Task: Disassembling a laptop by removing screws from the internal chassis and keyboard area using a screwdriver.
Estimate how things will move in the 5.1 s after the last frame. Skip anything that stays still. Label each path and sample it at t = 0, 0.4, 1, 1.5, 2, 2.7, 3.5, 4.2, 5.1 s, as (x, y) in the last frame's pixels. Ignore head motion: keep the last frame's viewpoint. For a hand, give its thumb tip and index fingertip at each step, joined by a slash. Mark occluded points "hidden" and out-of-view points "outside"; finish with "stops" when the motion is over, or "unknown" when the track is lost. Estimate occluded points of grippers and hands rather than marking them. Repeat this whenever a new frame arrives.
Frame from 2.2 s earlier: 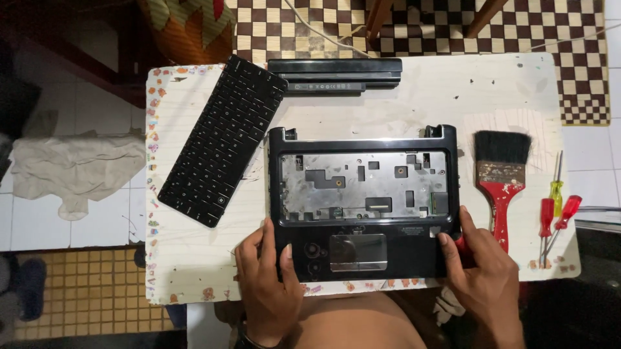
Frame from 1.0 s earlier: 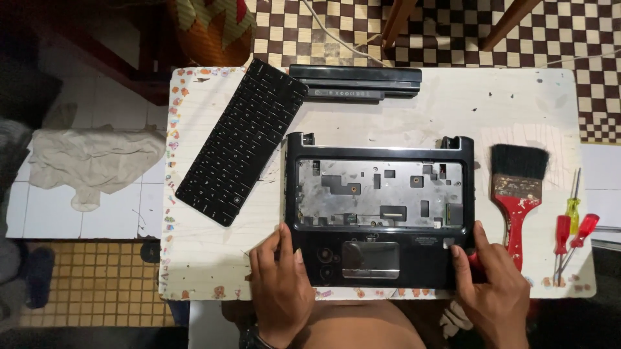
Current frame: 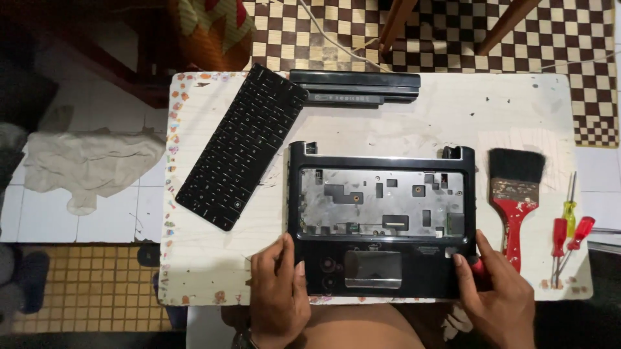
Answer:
screwdriver with red and black handle: (477, 267) (482, 270) (477, 272) (581, 247) (569, 123) (534, 118) (531, 122) (531, 137) (447, 272)
tiny dark screw: (473, 113) (473, 113) (473, 113) (473, 113) (473, 113) (473, 113) (476, 116) (471, 127) (369, 261)
left hand: (300, 265)/(288, 237) (330, 281)/(288, 235) (328, 297)/(304, 243) (326, 295)/(303, 245) (329, 298)/(303, 243) (330, 296)/(304, 244) (329, 297)/(304, 243) (334, 306)/(304, 244) (362, 265)/(367, 261)
right hand: (457, 264)/(477, 230) (455, 267)/(480, 231) (438, 295)/(479, 228) (569, 245)/(574, 226) (584, 119)/(579, 121) (539, 117)/(541, 112) (540, 120)/(541, 115) (547, 138)/(545, 129) (482, 285)/(464, 257)

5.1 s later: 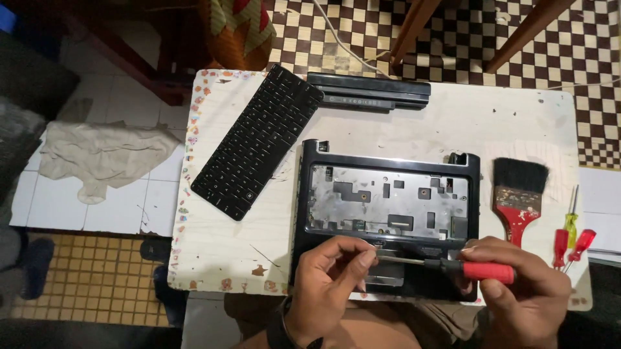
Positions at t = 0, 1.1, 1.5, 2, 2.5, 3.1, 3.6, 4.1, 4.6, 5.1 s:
screwdriver with red and black handle: (451, 266) (445, 271) (441, 272) (430, 271) (427, 218) (335, 148) (328, 145) (327, 153) (317, 150) (319, 152)
tiny dark screw: (375, 256) (371, 257) (370, 257) (364, 254) (356, 204) hidden hidden hidden hidden hidden
left hand: (370, 255)/(374, 253) (364, 256)/(372, 256) (364, 255)/(372, 257) (359, 252)/(367, 254) (330, 225)/(318, 203) (334, 228)/(325, 199) (335, 228)/(325, 201) (329, 184)/(323, 169) (314, 172)/(320, 147) (312, 167)/(318, 140)
right hand: (484, 277)/(468, 253) (478, 287)/(465, 258) (474, 287)/(463, 261) (451, 286)/(444, 261) (445, 230)/(436, 210) (322, 157)/(332, 155) (313, 159)/(327, 153) (303, 158)/(345, 170) (306, 156)/(324, 154) (291, 166)/(335, 157)

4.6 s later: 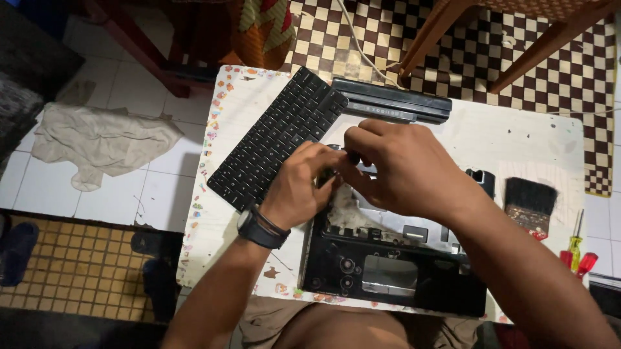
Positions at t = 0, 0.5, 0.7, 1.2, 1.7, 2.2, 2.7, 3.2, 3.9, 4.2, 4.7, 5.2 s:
screwdriver with red and black handle: (351, 157) (352, 159) (345, 157) (350, 154) (353, 160) (349, 156) (343, 160) (353, 155) (342, 171) hidden hidden hidden
left hand: (337, 177)/(347, 154) (336, 173)/(347, 146) (336, 179)/(341, 140) (342, 176)/(344, 135) (340, 179)/(342, 166) (335, 178)/(336, 170) (331, 182)/(344, 165) (330, 181)/(341, 172) (334, 177)/(341, 167) (350, 196)/(344, 169) (359, 199)/(347, 168) (355, 196)/(345, 163)
right hand: (339, 162)/(358, 162) (324, 171)/(367, 166) (344, 175)/(333, 152) (337, 161)/(351, 155) (329, 167)/(370, 173) (326, 168)/(367, 166) (346, 178)/(344, 165) (341, 168)/(364, 165) (346, 164)/(349, 168) (362, 165)/(344, 167) (344, 168)/(354, 172) (349, 183)/(347, 171)

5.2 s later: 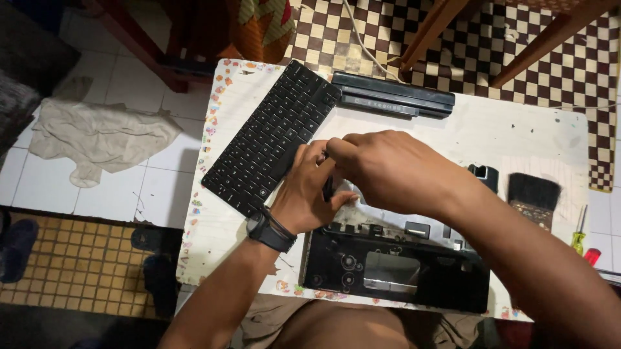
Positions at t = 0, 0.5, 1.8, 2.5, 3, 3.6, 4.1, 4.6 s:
screwdriver with red and black handle: hidden hidden (372, 173) (588, 308) (499, 260) (499, 263) (501, 262) (496, 260)
left hand: (357, 193)/(346, 160) (357, 197)/(343, 171) (359, 196)/(352, 158) (399, 252)/(390, 199) (393, 306)/(391, 250) (385, 306)/(394, 251) (389, 306)/(395, 251) (395, 304)/(397, 252)
right hand: (351, 180)/(348, 168) (348, 167)/(349, 163) (366, 188)/(361, 173) (616, 285)/(612, 286) (477, 256)/(496, 271) (477, 257)/(496, 271) (477, 256)/(497, 273) (476, 255)/(491, 263)

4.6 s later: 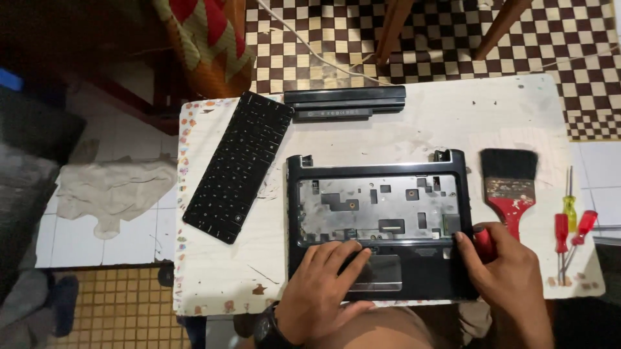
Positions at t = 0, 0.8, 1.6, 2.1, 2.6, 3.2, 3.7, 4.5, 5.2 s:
screwdriver with red and black handle: (482, 241) (512, 250) (503, 178) (405, 192) (416, 193) (382, 191) (337, 167) (312, 171) (301, 170)
left hand: (375, 304)/(367, 252) (373, 304)/(366, 250) (379, 298)/(370, 250) (380, 298)/(369, 251) (378, 306)/(369, 253) (373, 305)/(387, 265) (372, 304)/(386, 261) stops
right hand: (461, 239)/(479, 245) (489, 247)/(520, 196) (518, 151)/(497, 155) (401, 194)/(401, 187) (418, 190)/(416, 185) (378, 192)/(378, 183) (326, 172)/(324, 166) (302, 180)/(303, 173) (299, 181)/(294, 177)

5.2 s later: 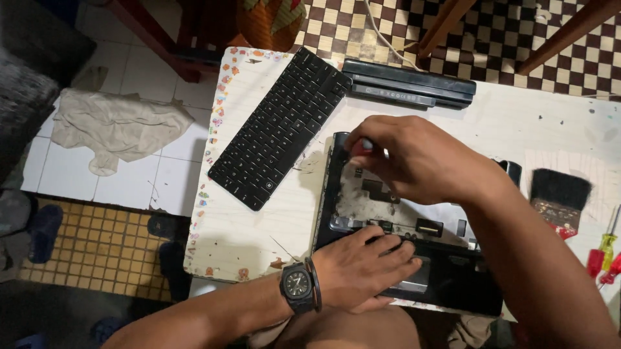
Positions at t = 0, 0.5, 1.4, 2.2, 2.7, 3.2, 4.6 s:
screwdriver with red and black handle: (362, 149) (354, 146) (361, 146) outside (613, 128) (619, 134) (514, 288)
tiny dark screw: (540, 117) (540, 117) (540, 117) (540, 117) (540, 117) (544, 124) (422, 266)
left hand: (393, 302)/(418, 261) (396, 302)/(418, 262) (397, 302)/(419, 264) (397, 306)/(427, 268) (390, 304)/(422, 267) (398, 306)/(427, 267) (429, 263)/(433, 263)
right hand: (359, 161)/(351, 155) (345, 161)/(351, 159) (353, 160)/(362, 159) outside (620, 124)/(617, 121) outside (548, 306)/(524, 280)

